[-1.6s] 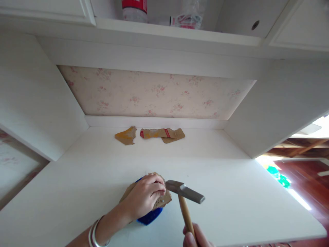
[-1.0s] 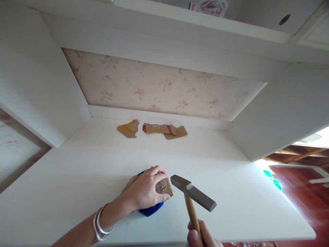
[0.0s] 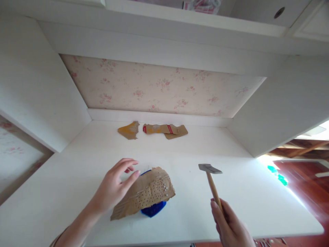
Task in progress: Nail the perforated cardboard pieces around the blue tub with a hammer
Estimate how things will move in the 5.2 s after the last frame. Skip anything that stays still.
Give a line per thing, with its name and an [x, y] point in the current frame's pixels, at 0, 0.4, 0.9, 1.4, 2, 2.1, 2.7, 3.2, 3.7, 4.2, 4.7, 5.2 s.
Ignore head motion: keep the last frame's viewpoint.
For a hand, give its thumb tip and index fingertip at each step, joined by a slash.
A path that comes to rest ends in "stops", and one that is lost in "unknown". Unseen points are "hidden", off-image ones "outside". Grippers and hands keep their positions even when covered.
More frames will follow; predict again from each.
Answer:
hammer with wooden handle: [216, 196] [206, 183] [202, 174] [201, 173] [191, 161] stops
plain brown perforated cardboard piece: [147, 193] [147, 193] [147, 193] [147, 193] [147, 193] [146, 193] [145, 174] [152, 134] [153, 135] [157, 138] [158, 139] [158, 141]
bunch of metal nails: [166, 185] [166, 185] [166, 185] [166, 185] hidden hidden hidden hidden [157, 140] [154, 144] hidden hidden
left hand: [138, 172]/[138, 164] [110, 193]/[110, 188] [116, 190]/[115, 189] [117, 190]/[118, 189] [117, 186]/[117, 185] [117, 182]/[117, 181] [119, 170]/[119, 168] [153, 145]/[154, 144] [154, 142]/[154, 147] [151, 141]/[153, 144] [155, 145]/[156, 144] [154, 145]/[155, 144]
right hand: [211, 203]/[210, 207] [204, 185]/[205, 190] [200, 173]/[200, 177] [199, 173]/[199, 176] [182, 178]/[179, 179] [173, 179]/[169, 184] [173, 169]/[172, 174] [165, 143]/[162, 143] [162, 147]/[161, 143] [158, 149]/[157, 148] [161, 150]/[158, 147] [159, 151]/[155, 152]

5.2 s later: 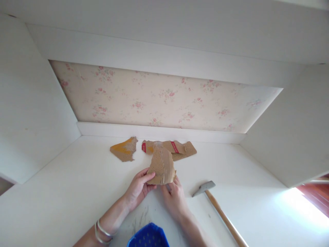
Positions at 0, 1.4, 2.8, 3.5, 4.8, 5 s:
right hand: [163, 181]/[158, 183] [164, 181]/[162, 190] [164, 181]/[161, 184] stops

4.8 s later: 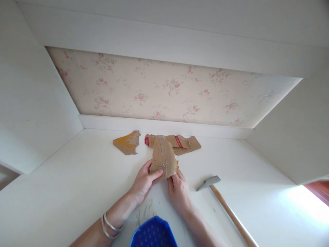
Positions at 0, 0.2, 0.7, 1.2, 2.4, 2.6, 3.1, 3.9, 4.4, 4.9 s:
plain brown perforated cardboard piece: [163, 158] [164, 159] [159, 149] [173, 156] [149, 146] [149, 146] [150, 147] [171, 162] stops
bunch of metal nails: [161, 167] [162, 168] [162, 167] [155, 166] [161, 175] [162, 178] [162, 173] hidden hidden [162, 173]
left hand: [164, 170]/[161, 161] [165, 170]/[161, 162] [159, 167]/[156, 158] [163, 176]/[163, 165] [151, 161]/[146, 154] [151, 161]/[146, 154] [153, 161]/[148, 154] [160, 167]/[160, 154] [165, 175]/[164, 161] [168, 178]/[166, 164]
right hand: [169, 175]/[165, 178] [169, 175]/[165, 176] [167, 174]/[167, 168] [165, 176]/[162, 177] [166, 180]/[162, 182] [164, 179]/[164, 177] [166, 177]/[162, 177] [168, 178]/[162, 170] [169, 179]/[163, 181] [170, 178]/[164, 173]

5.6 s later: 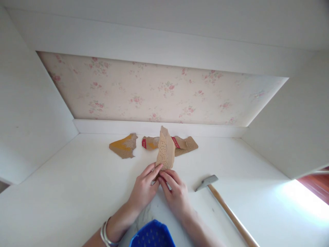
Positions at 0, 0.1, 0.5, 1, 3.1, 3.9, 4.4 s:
plain brown perforated cardboard piece: [166, 151] [167, 152] [165, 153] [145, 147] [173, 164] [173, 154] [143, 145]
left hand: [158, 177]/[163, 164] [158, 178]/[164, 165] [157, 179]/[165, 165] [147, 165]/[148, 154] [167, 184]/[165, 166] [159, 182]/[168, 169] [147, 161]/[139, 149]
right hand: [162, 180]/[156, 174] [162, 180]/[156, 174] [161, 182]/[156, 178] [165, 180]/[160, 181] unknown

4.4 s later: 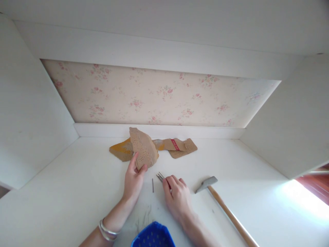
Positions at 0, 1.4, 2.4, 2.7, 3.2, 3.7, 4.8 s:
plain brown perforated cardboard piece: [143, 148] [171, 169] [164, 174] [163, 175] [162, 176] [152, 210] outside
left hand: [147, 163]/[139, 152] [161, 173]/[162, 166] [152, 166]/[155, 165] [152, 166]/[155, 165] [150, 164]/[153, 163] [127, 193]/[131, 179] outside
right hand: [166, 179]/[164, 189] [176, 169]/[172, 167] [186, 165]/[182, 164] [189, 164]/[185, 165] [192, 165]/[181, 166] [196, 187]/[191, 192] [193, 235]/[192, 246]

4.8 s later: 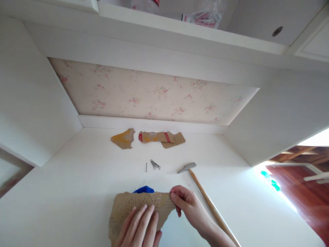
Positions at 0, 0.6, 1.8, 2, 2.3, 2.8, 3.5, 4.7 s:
plain brown perforated cardboard piece: [138, 211] [128, 205] [130, 204] [118, 209] [115, 210] [112, 209] [134, 196] [128, 143]
cardboard strip with red and yellow tape: [156, 137] [156, 137] [156, 137] [156, 137] [156, 137] [156, 137] [156, 137] [160, 145]
left hand: [156, 228]/[162, 213] [153, 223]/[157, 206] unknown
right hand: [170, 192]/[169, 199] [162, 191]/[163, 198] [161, 189]/[158, 199] [151, 192]/[148, 188] [150, 194]/[150, 190] [149, 194]/[150, 195] [154, 167]/[154, 178] [176, 153]/[171, 150]

